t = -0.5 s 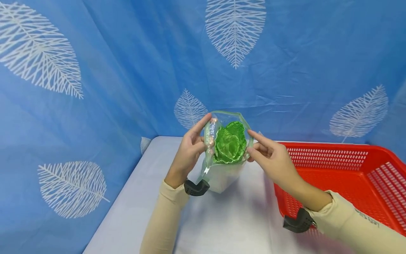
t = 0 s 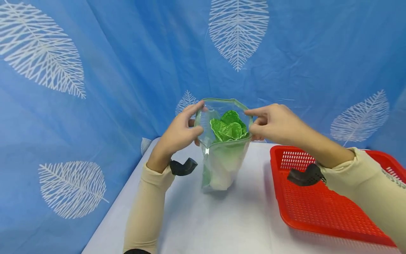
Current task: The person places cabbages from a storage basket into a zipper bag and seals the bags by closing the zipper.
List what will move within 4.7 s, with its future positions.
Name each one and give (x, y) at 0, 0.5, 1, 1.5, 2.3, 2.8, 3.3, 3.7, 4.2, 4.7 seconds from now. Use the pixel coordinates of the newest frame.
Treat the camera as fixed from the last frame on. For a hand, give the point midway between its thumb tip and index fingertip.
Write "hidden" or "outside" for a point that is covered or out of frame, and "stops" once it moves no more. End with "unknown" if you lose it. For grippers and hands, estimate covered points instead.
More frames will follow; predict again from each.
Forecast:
clear green-printed zipper bag with cabbage: (224, 146) (219, 140) (198, 143) (196, 165) (210, 178) (212, 181) stops
left hand: (205, 114) (195, 105) (180, 107) (206, 141) (253, 188) (236, 207) (240, 218) (243, 222) (244, 225) (245, 227)
right hand: (251, 120) (243, 104) (224, 112) (223, 140) (259, 182) (251, 221) (245, 218) (243, 223) (243, 226) (244, 221)

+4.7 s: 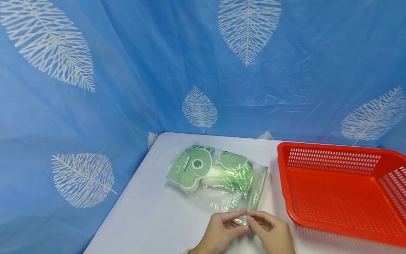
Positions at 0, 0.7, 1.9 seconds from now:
red plastic basket: (346, 190) (346, 190) (357, 185)
right hand: (249, 216) (259, 191) (274, 163)

